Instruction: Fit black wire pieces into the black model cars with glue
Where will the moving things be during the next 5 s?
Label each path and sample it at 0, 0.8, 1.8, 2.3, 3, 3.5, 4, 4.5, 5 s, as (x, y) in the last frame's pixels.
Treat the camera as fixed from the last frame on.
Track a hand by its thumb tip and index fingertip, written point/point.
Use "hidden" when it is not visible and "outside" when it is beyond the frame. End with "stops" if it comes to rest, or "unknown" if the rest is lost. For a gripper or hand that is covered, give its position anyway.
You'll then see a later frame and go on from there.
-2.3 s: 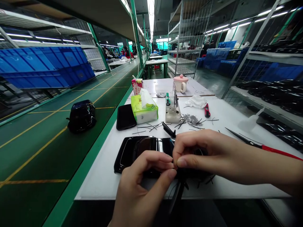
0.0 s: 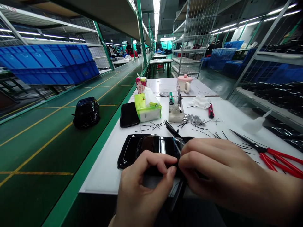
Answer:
short black wire piece: (177, 164) (171, 173) (163, 169) hidden hidden hidden hidden hidden hidden
left hand: (167, 167)/(164, 180) (154, 168)/(159, 178) (154, 166)/(156, 166) (158, 167)/(162, 158) (160, 164)/(163, 154) (160, 169)/(166, 164) (159, 169)/(162, 171) (156, 167)/(161, 175) (156, 163)/(158, 162)
right hand: (185, 165)/(188, 177) (189, 167)/(188, 184) (167, 170)/(164, 171) (178, 176)/(182, 181) (183, 171)/(178, 179) (185, 174)/(188, 181) (178, 167)/(166, 167) (172, 166)/(167, 171) (177, 170)/(171, 176)

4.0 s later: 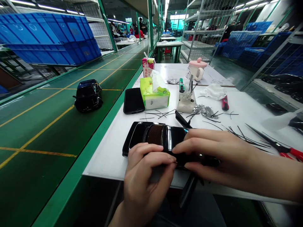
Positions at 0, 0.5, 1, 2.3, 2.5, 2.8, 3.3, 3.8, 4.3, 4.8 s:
black model car with open doors: (174, 141) (173, 141) (173, 141) (173, 141) (173, 142) (173, 142) (173, 143) (179, 146) (184, 149) (188, 150)
short black wire piece: hidden hidden hidden hidden hidden hidden hidden (188, 172) (190, 166) (191, 165)
left hand: (165, 160)/(170, 164) (162, 158)/(169, 168) (163, 154)/(167, 154) (166, 155)/(169, 155) (165, 155)/(169, 155) (166, 156)/(170, 156) (161, 160)/(169, 161) (175, 165)/(191, 169) (180, 164)/(186, 174) (180, 163)/(175, 176)
right hand: (189, 160)/(176, 159) (185, 160)/(177, 164) (188, 164)/(180, 169) (197, 164)/(186, 168) (197, 163)/(195, 172) (202, 162)/(202, 174) (203, 164)/(197, 172) (200, 174)/(191, 180) (198, 163)/(190, 167) (195, 160)/(189, 166)

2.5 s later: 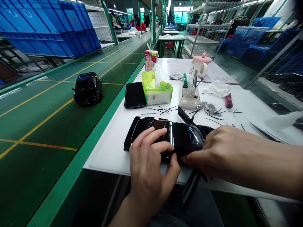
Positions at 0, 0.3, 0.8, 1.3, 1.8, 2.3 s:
black model car with open doors: (176, 137) (176, 138) (176, 138) (182, 141) (187, 143) (191, 144)
short black wire piece: hidden hidden hidden (192, 168) (194, 163) (195, 161)
left hand: (168, 151)/(171, 151) (168, 152)/(174, 152) (164, 156)/(172, 156) (178, 160)/(196, 165) (183, 160)/(191, 170) (184, 159)/(179, 172)
right hand: (199, 160)/(197, 168) (204, 159)/(204, 171) (205, 160)/(198, 168) (204, 171)/(194, 176) (203, 160)/(193, 163) (200, 157)/(193, 162)

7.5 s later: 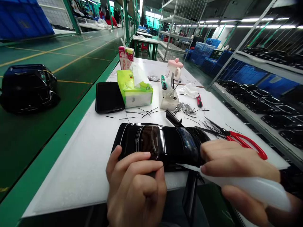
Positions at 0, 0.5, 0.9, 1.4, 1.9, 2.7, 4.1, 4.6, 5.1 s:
black model car with open doors: (162, 145) (158, 146) (156, 146) (156, 146) (156, 146) (156, 147) hidden hidden (174, 145)
white plastic glue bottle: (251, 188) (216, 185) (216, 190) (214, 186) (215, 186) (215, 188) (232, 106) hidden hidden
black tweezers: (207, 129) (207, 129) (207, 129) (207, 129) (207, 129) (207, 129) (207, 129) (211, 124) outside
right hand: (216, 188)/(204, 184) (200, 188)/(193, 183) (198, 193)/(189, 186) (195, 189)/(190, 185) (197, 191)/(192, 187) (198, 191)/(190, 186) (230, 108)/(233, 100) (217, 128)/(215, 130) (295, 127)/(297, 118)

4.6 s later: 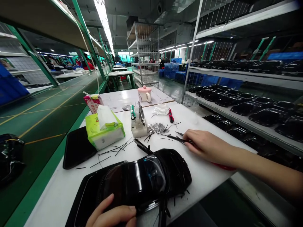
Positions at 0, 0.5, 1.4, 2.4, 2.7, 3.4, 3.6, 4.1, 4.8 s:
black tweezers: (182, 140) (206, 138) (188, 162) (208, 206) (205, 201) (201, 206) (202, 206) (193, 202) (183, 193)
right hand: (187, 143)/(186, 146) (196, 152)/(194, 145) (168, 196)/(165, 186) (173, 220)/outside (169, 212)/(166, 220) (164, 213)/(163, 222) (164, 211)/(163, 221) (164, 213)/outside (161, 213)/(156, 219)

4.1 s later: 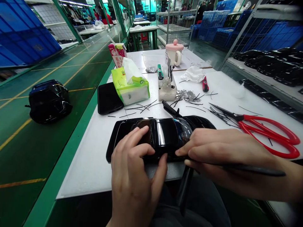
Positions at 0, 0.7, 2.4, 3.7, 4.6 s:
black tweezers: (239, 167) (238, 160) (259, 87) (223, 127) (223, 127)
thin metal rod tool: hidden hidden (167, 66) (161, 64) hidden
left hand: (158, 154)/(156, 154) (158, 154)/(154, 155) (157, 152)/(154, 156) (154, 152)/(158, 136) (155, 156)/(160, 141)
right hand: (197, 166)/(195, 180) (194, 164)/(193, 168) (233, 109)/(237, 113) (163, 72)/(172, 75) (215, 64)/(239, 82)

